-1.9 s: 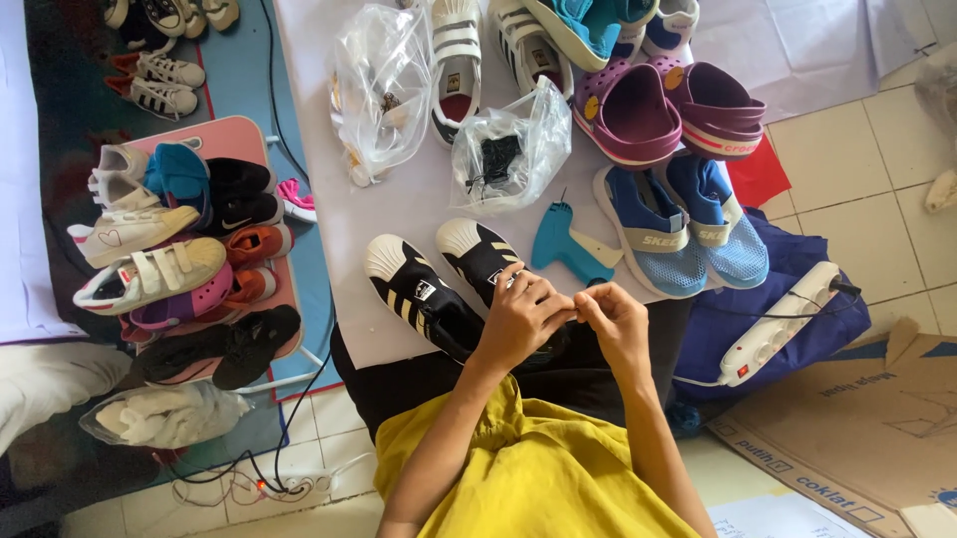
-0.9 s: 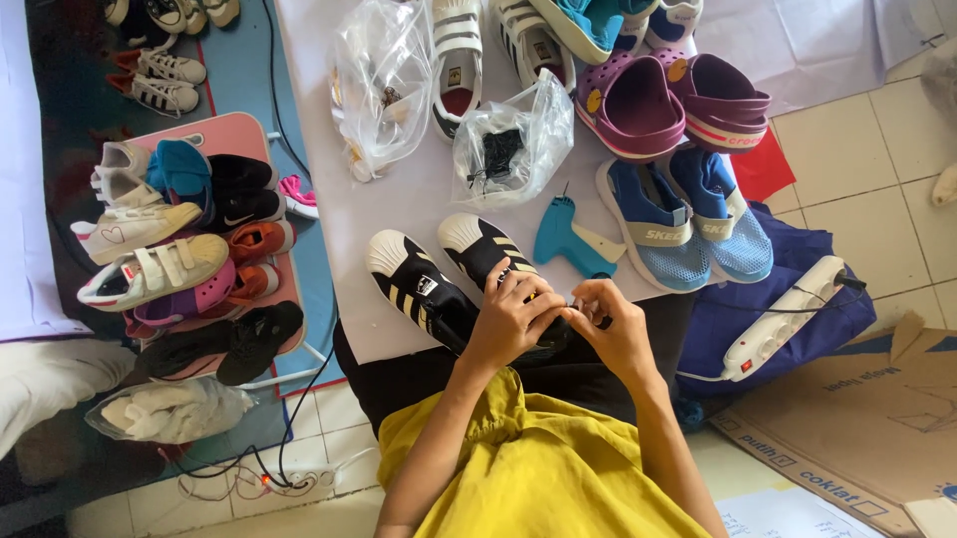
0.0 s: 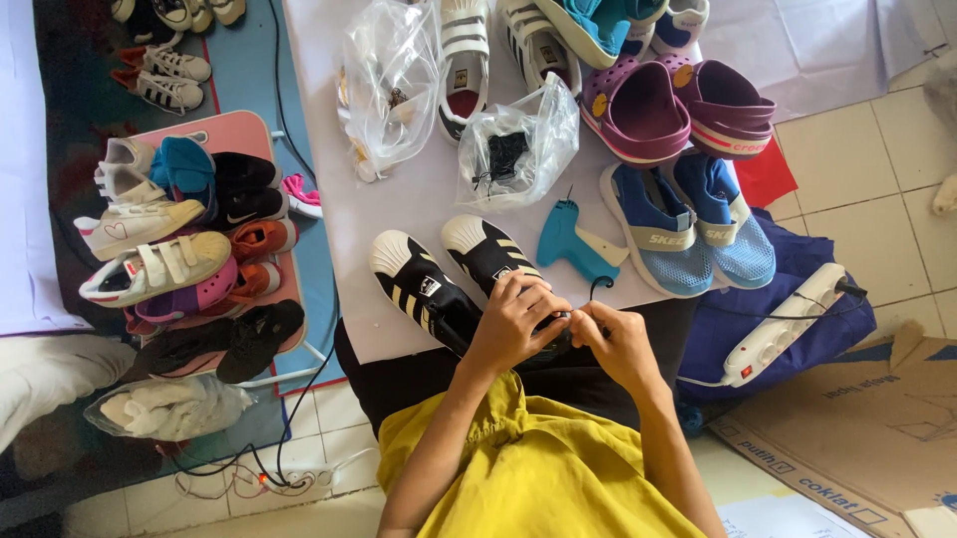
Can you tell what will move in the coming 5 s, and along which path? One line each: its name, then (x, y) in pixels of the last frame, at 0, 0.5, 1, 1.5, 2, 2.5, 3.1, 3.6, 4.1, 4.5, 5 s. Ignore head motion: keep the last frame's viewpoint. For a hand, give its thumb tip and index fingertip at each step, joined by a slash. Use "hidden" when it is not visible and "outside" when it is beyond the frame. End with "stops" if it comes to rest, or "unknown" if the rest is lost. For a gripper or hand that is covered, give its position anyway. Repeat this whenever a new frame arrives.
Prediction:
right hand: (575, 315)/(575, 334) (568, 322)/(577, 310) (572, 318)/(575, 314) (561, 329)/(571, 314) (572, 316)/(574, 310) (568, 321)/(567, 312) (566, 322)/(566, 311) (567, 318)/(573, 318) (570, 314)/(574, 314) (571, 317)/(572, 319) (568, 321)/(573, 314)

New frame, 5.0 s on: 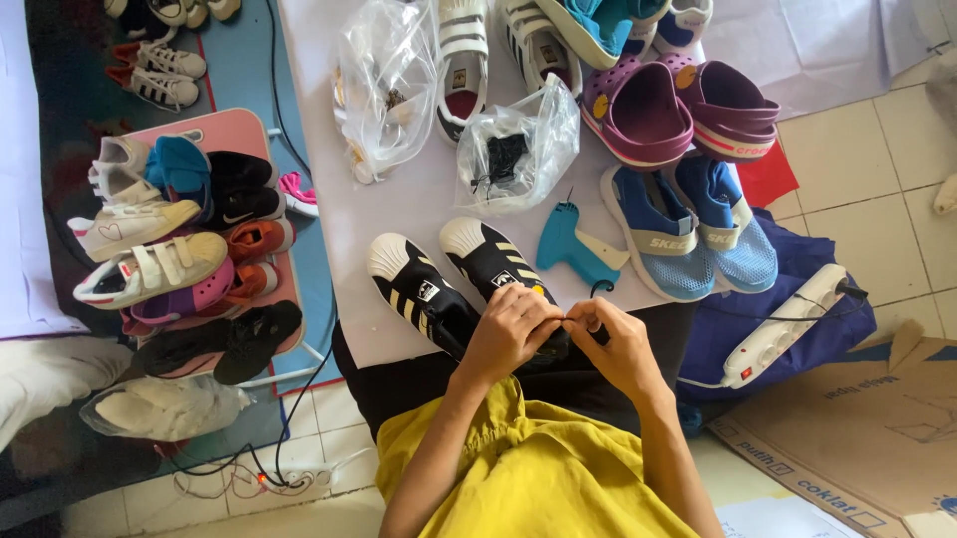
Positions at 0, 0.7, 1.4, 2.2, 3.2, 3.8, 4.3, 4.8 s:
left hand: (565, 318)/(562, 312) (561, 315)/(559, 310) (553, 310)/(551, 311) (535, 337)/(549, 333) (524, 335)/(523, 333) (533, 337)/(527, 334) (539, 324)/(532, 321) (530, 314)/(525, 318)
right hand: (568, 323)/(573, 316) (562, 319)/(563, 313) (559, 323)/(563, 312) (560, 333)/(562, 331) (554, 297)/(549, 278) (543, 282)/(545, 277) (522, 269)/(522, 260) (557, 269)/(553, 257)

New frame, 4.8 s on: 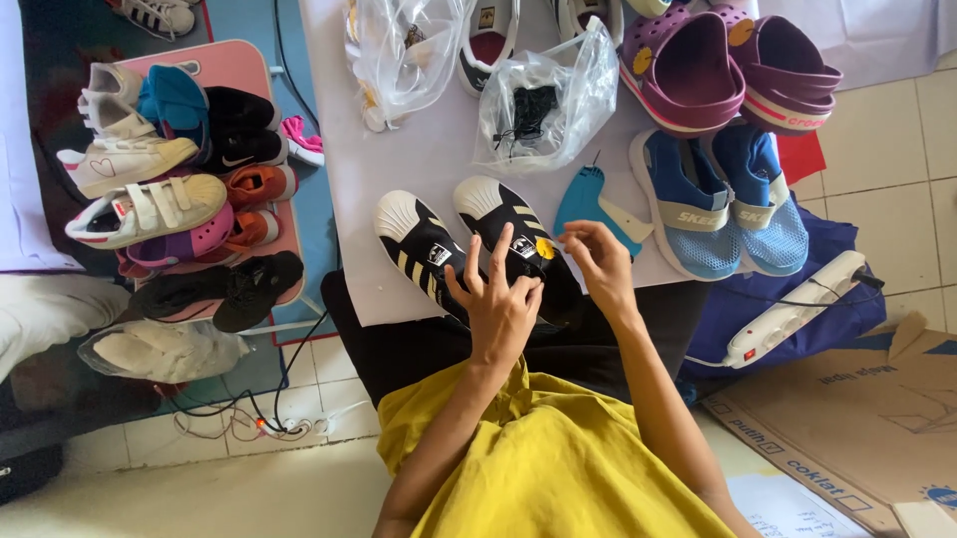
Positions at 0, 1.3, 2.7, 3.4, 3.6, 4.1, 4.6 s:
left hand: (538, 283)/(533, 287) (528, 284)/(518, 287) (528, 282)/(517, 287) (525, 285)/(512, 281) (525, 284)/(514, 267) (527, 280)/(520, 254) (524, 278)/(515, 255)
right hand: (569, 239)/(566, 226) (533, 271)/(535, 241) (532, 275)/(539, 258) (530, 269)/(532, 257) (529, 267)/(531, 256) (550, 275)/(547, 254) (571, 279)/(553, 247)

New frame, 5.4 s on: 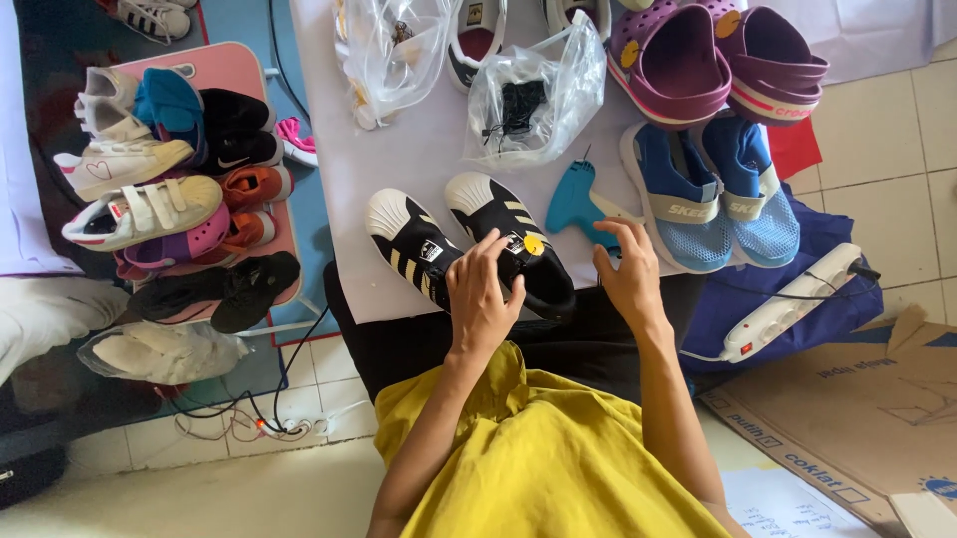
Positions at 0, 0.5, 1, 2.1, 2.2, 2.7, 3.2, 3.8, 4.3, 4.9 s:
blue tagging gun: (582, 205) (582, 205) (582, 205) (582, 205) (582, 205) (582, 205) (582, 205) (578, 208) (576, 212) (605, 232)
left hand: (519, 277)/(507, 241) (529, 272)/(516, 245) (523, 281)/(510, 229) (517, 279)/(518, 218) (515, 278)/(520, 218) (528, 279)/(519, 223) (520, 281)/(488, 220) (516, 283)/(489, 223) (511, 280)/(495, 223) (503, 272)/(504, 210)
right hand: (597, 246)/(595, 223) (544, 267)/(528, 256) (542, 275)/(532, 256) (548, 279)/(544, 258) (550, 278)/(545, 256) (573, 267)/(569, 243) (585, 251)/(590, 216) (581, 240)/(586, 206) (577, 245)/(583, 209) (599, 266)/(617, 231)

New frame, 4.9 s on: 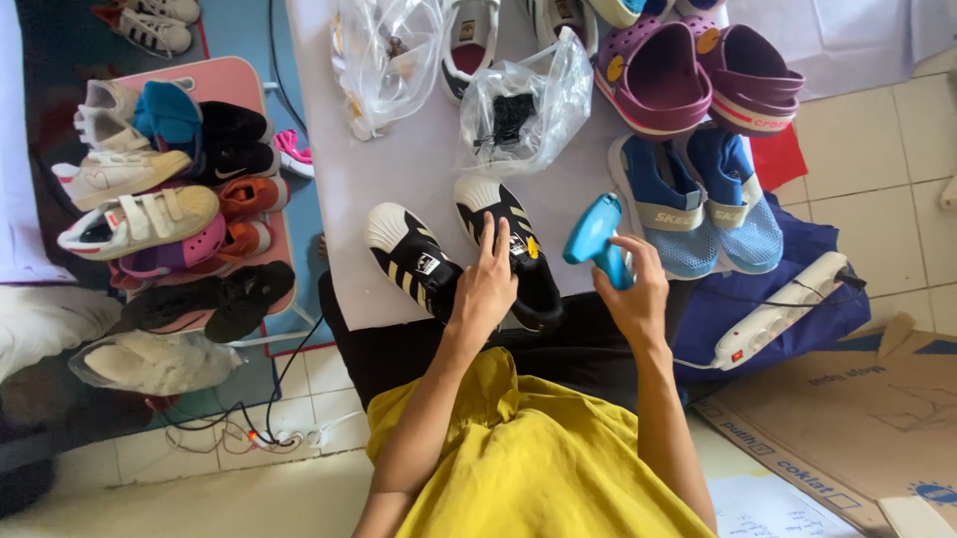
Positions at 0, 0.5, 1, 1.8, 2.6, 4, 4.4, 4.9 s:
black slip-on sneaker with white toe: (511, 245) (596, 238) (602, 207) stops
black slip-on sneaker with white toe: (420, 267) (420, 267) (420, 267) (420, 267) (446, 266) (485, 251) stops
blue tagging gun: (598, 238) (638, 247) (670, 238) (667, 188) (664, 200) (657, 182) (661, 182) (664, 185)
round yellow tag: (532, 247) (577, 233) (623, 218) hidden hidden hidden hidden hidden
left hand: (499, 278)/(500, 217) (577, 274)/(587, 218) (581, 246)/(596, 195) (563, 269)/(572, 229) (475, 286)/(444, 245) (373, 86)/(377, 93) (371, 82)/(377, 92) (374, 82)/(375, 84)
right hand: (593, 272)/(611, 238) (628, 286)/(654, 253) (655, 276)/(686, 246) (652, 230)/(676, 199) (613, 243)/(601, 234) (598, 222)/(593, 216) (606, 221)/(591, 220) (605, 226)/(599, 220)

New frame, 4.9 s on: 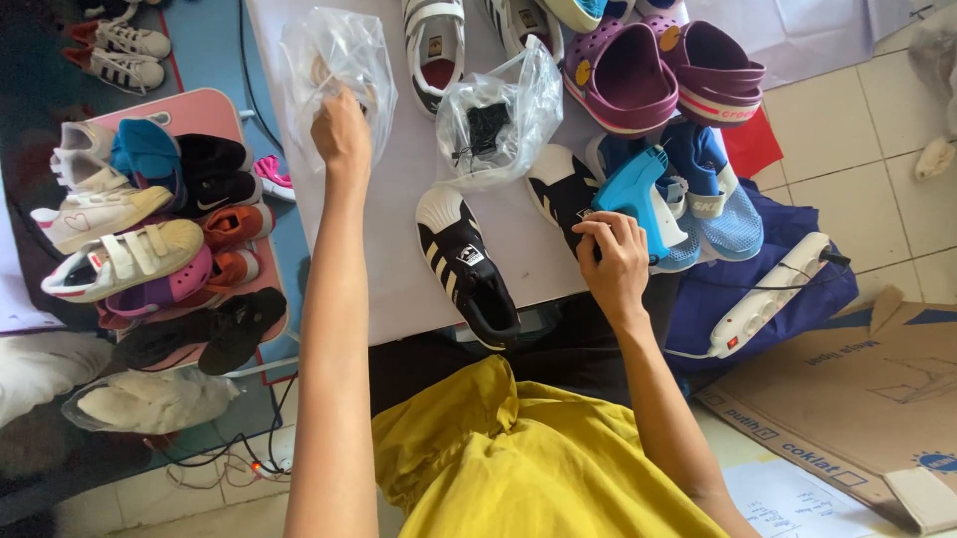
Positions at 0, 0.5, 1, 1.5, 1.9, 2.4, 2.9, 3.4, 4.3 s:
blue tagging gun: (637, 193) (638, 193) (640, 196) (641, 201) (644, 198) (659, 200) (742, 236) (559, 311) (507, 339)
round yellow tag with white back: hidden (358, 110) (349, 197) (392, 275) (415, 279) (429, 283) (436, 282) (442, 279) (454, 284)
left hand: (345, 104)/(347, 106) (368, 116)/(354, 106) (345, 190)/(348, 194) (384, 278)/(382, 271) (409, 281)/(408, 280) (424, 286)/(421, 277) (441, 293)/(425, 273) (443, 282)/(433, 272) (448, 288)/(438, 266)
right hand: (585, 234)/(578, 229) (585, 233)/(579, 229) (600, 233)/(583, 231) (650, 233)/(674, 200) (636, 239)/(666, 201) (649, 233)/(684, 199) (716, 266)/(754, 223) (535, 320)/(523, 293) (487, 359)/(483, 341)

